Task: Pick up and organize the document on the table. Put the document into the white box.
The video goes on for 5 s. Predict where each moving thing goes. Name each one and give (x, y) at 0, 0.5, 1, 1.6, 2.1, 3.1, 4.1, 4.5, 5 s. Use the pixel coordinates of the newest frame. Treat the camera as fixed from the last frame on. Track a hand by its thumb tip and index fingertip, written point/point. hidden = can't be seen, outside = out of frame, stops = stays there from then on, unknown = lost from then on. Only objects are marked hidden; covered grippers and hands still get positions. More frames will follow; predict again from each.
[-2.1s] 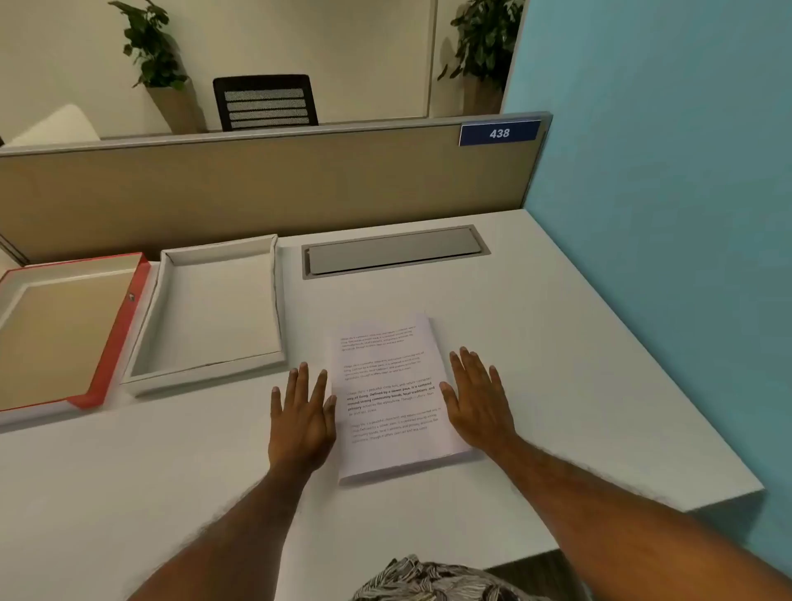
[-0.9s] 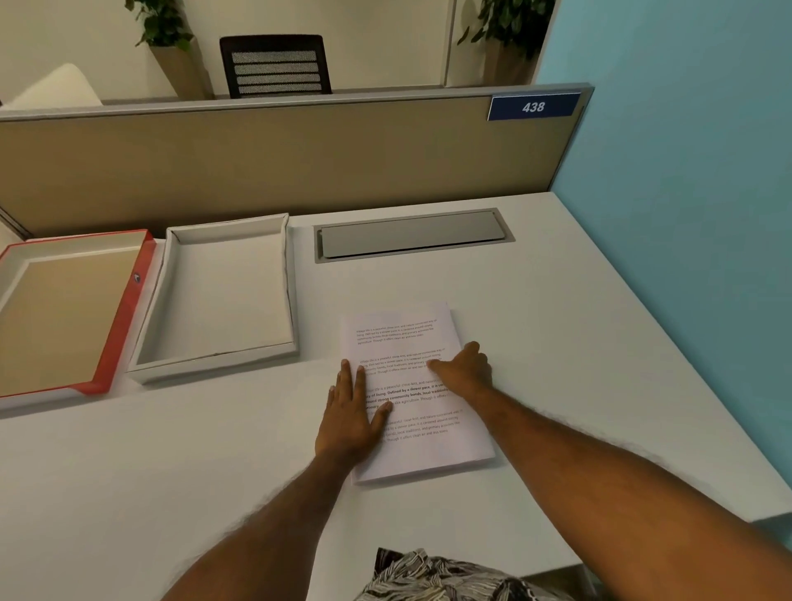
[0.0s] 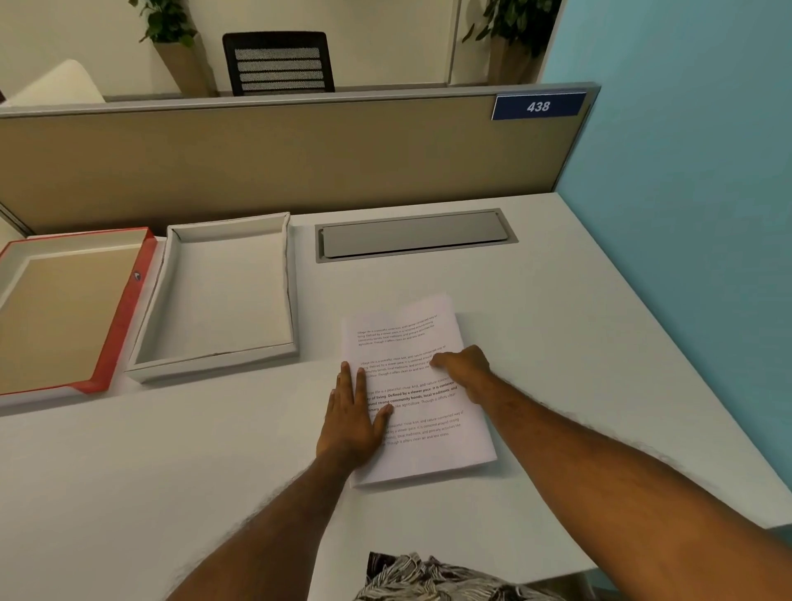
stack of printed white papers: (412, 388) (411, 389) (411, 383) (412, 378) (412, 331) (413, 338) (409, 331) stops
left hand: (390, 405)/(357, 365) (391, 406)/(354, 366) (374, 392)/(334, 371) (372, 384)/(351, 364) (367, 333)/(350, 307) (329, 251)/(339, 273) (321, 251)/(341, 271) (362, 331)/(346, 319) (364, 346)/(352, 328)
right hand: (433, 362)/(447, 363) (444, 372)/(443, 366) (446, 371)/(450, 352) (451, 368)/(455, 347) (459, 320)/(461, 304) (477, 234)/(472, 262) (482, 237)/(472, 254) (447, 329)/(463, 305) (451, 328)/(469, 305)

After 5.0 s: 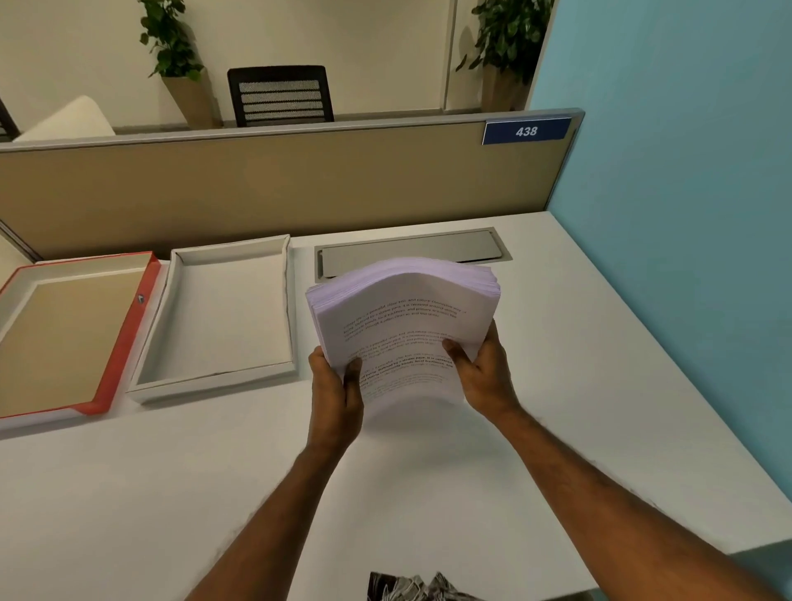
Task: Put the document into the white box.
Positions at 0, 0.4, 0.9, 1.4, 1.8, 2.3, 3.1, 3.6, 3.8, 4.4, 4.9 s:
stack of printed white papers: (405, 346) (405, 358) (389, 328) (374, 360) (314, 326) (217, 294) (211, 295) (214, 302) (211, 301) (189, 309) (189, 309)
left hand: (360, 362)/(348, 346) (355, 386)/(343, 370) (340, 349)/(333, 347) (328, 374)/(320, 367) (268, 347)/(258, 327) (180, 318)/(178, 302) (179, 308)/(182, 303) (188, 321)/(180, 321) (183, 322)/(177, 323) (157, 323)/(139, 311) (80, 365)/(45, 364)
right hand: (446, 344)/(462, 321) (444, 364)/(458, 341) (431, 330)/(439, 322) (414, 355)/(420, 352) (359, 322)/(367, 319) (274, 289)/(279, 288) (260, 295)/(267, 296) (262, 303)/(268, 303) (258, 308)/(266, 302) (243, 318)/(254, 305) (167, 371)/(190, 334)

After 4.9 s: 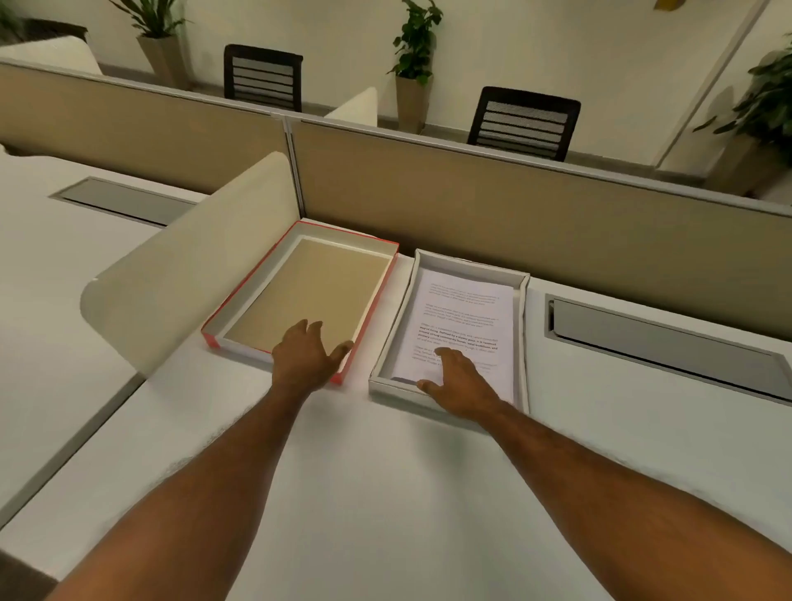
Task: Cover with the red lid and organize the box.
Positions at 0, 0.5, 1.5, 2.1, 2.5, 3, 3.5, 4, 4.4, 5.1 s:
red box lid: (312, 296) (312, 296) (308, 293) (324, 259) (379, 272) (407, 269) (438, 275) (472, 279) (466, 302) (461, 323)
left hand: (350, 342)/(318, 324) (279, 329)/(230, 325) (247, 322)/(215, 319) (301, 279)/(257, 252) (376, 293)/(335, 242) (309, 324)/(308, 333) (348, 309)/(351, 311) (387, 282)/(390, 282) (380, 320)/(387, 315) (376, 359)/(380, 350)
right hand: (417, 382)/(437, 349) (338, 342)/(371, 327) (345, 355)/(351, 334) (364, 294)/(387, 297) (317, 221)/(361, 223) (395, 220)/(421, 222) (503, 264)/(508, 261) (550, 299)/(545, 299) (539, 336)/(539, 342) (513, 298)/(534, 294)

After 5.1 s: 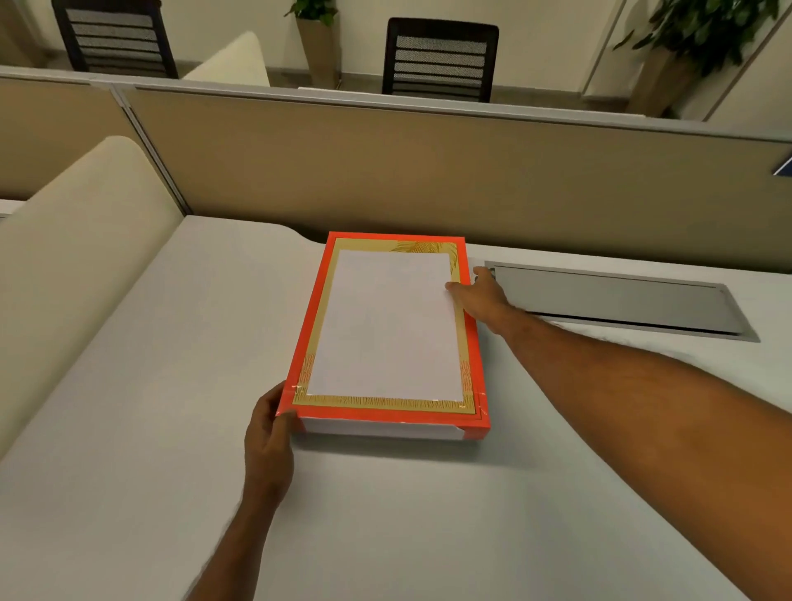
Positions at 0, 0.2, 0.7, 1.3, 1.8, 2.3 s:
left hand: (284, 400)/(292, 381) (292, 373)/(294, 364) (330, 370)/(303, 346) (336, 376)/(304, 345) (357, 374)/(331, 330) (390, 385)/(367, 346)
right hand: (447, 280)/(471, 269) (439, 273)/(462, 256) (431, 276)/(456, 253) (421, 349)/(448, 313) (407, 379)/(433, 335) (438, 407)/(462, 356)

